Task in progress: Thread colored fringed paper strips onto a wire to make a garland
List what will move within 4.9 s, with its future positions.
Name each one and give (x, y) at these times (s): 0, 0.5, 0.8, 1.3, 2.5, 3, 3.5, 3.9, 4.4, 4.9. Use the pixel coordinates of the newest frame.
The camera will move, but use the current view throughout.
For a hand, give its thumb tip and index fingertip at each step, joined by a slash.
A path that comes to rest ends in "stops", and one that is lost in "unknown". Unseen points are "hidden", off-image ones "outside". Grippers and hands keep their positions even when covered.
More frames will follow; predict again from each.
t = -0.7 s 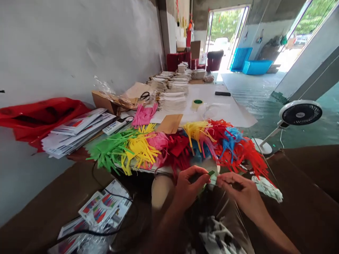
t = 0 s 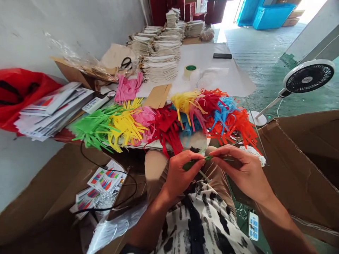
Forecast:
light green paper tassel: (194, 164) (193, 165) (192, 165) (193, 164) (195, 135) (169, 104) stops
light green fringed paper sheet: hidden hidden hidden hidden hidden hidden hidden (94, 124) (96, 126) (89, 114)
left hand: (205, 160)/(206, 161) (206, 162)/(206, 164) (208, 162)/(209, 161) (207, 161)/(204, 161) (194, 156)/(198, 161) (145, 137)/(154, 141) (83, 133)/(94, 134) (78, 133)/(74, 129) (76, 131)/(79, 128) (81, 132)/(83, 131)
right hand: (212, 158)/(211, 157) (212, 160)/(210, 161) (211, 158)/(211, 158) (212, 156)/(212, 156) (214, 110)/(207, 111) (173, 120)/(168, 119) (69, 181)/(101, 178) (93, 111)/(97, 113) (95, 115)/(98, 117) (86, 98)/(88, 100)

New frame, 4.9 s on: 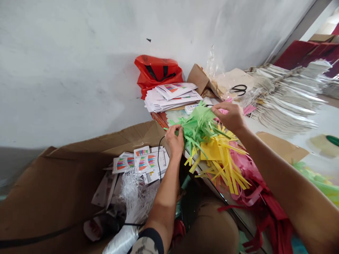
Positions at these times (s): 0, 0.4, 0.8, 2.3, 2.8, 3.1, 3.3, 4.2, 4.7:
light green fringed paper sheet: (200, 120) (230, 107) outside outside outside outside outside outside outside
left hand: (181, 128)/(182, 127) (178, 125)/(179, 124) (179, 128)/(179, 119) outside outside outside outside outside outside
right hand: (213, 109)/(211, 110) (267, 85)/(263, 89) outside outside outside outside outside outside outside

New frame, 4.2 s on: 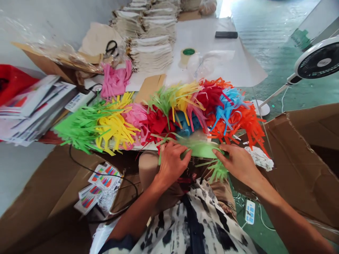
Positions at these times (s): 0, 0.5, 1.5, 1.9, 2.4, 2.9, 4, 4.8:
left hand: (190, 151)/(188, 155) (191, 147)/(187, 152) (202, 161)/(206, 154) (201, 161)/(205, 155) (201, 159)/(206, 155) (201, 159)/(206, 157) (206, 158)/(210, 153) (205, 158)/(210, 153)
right hand: (214, 150)/(218, 154) (214, 148)/(221, 152) (213, 148)/(220, 152) (226, 147)/(227, 143) (211, 160)/(207, 154) (216, 162)/(217, 160) (215, 154)/(212, 152) (214, 154)/(215, 153)

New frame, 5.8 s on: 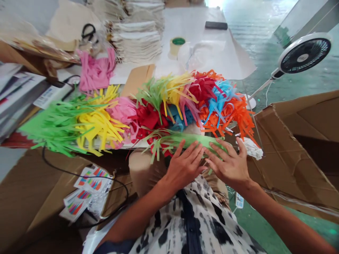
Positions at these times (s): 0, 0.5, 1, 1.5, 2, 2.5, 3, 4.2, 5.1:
left hand: (203, 163)/(206, 151) (196, 158)/(203, 149) (188, 148)/(190, 149) (184, 141)/(182, 144) (184, 139)/(182, 140) (203, 158)/(204, 146) (182, 149)/(184, 146) (191, 142)/(192, 143) (193, 141)/(196, 139)
right hand: (208, 157)/(204, 150) (205, 156)/(203, 149) (206, 148)/(204, 146) (207, 141)/(210, 142) (206, 140)/(210, 142) (225, 139)/(224, 134) (210, 151)/(205, 144) (206, 142)/(206, 142) (206, 140)/(203, 141)

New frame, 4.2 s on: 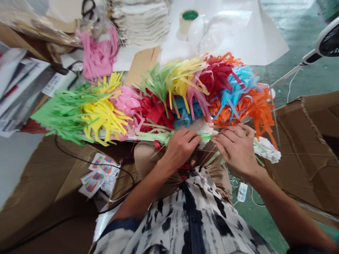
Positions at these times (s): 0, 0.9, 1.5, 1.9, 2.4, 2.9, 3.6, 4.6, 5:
light green fringed paper sheet: (204, 138) (206, 137) (202, 137) (208, 138) (205, 135) (210, 136) (202, 151) (196, 170) (187, 163)
left hand: (198, 139)/(199, 139) (200, 137)/(204, 136) (186, 141)/(196, 140) (203, 140)/(204, 138) (199, 135)/(194, 135) (199, 138)/(205, 137) (197, 156)/(201, 155) (207, 148)/(200, 147) (208, 145)/(199, 137)
right hand: (215, 140)/(214, 139) (215, 138)/(211, 138) (217, 143)/(211, 139) (216, 137)/(214, 138) (217, 136)/(218, 137) (222, 137)/(217, 137) (206, 151)/(207, 152) (205, 135)/(207, 143) (201, 130)/(205, 136)

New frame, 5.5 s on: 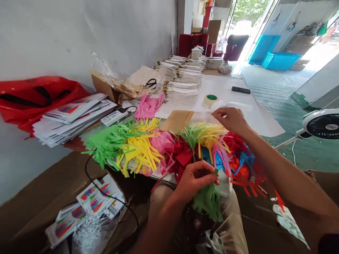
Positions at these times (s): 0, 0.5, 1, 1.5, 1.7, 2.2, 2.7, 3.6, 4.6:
light green fringed paper sheet: (209, 198) (203, 194) (202, 198) (197, 191) (201, 196) (216, 202) (219, 207) (214, 203) (219, 208)
left hand: (221, 177)/(214, 175) (219, 177)/(213, 176) (217, 174)/(211, 175) (209, 167)/(205, 167) (216, 175)/(213, 174) (236, 196)/(233, 195) (241, 206)/(237, 206) (233, 201)/(235, 202) (241, 209)/(239, 209)
right hand: (215, 116)/(212, 117) (204, 124)/(206, 122) (200, 121)/(202, 118) (212, 128)/(215, 126) (222, 164)/(226, 162) (239, 185)/(242, 183) (244, 194)/(245, 194) (237, 197)/(237, 197) (240, 209)/(237, 207)

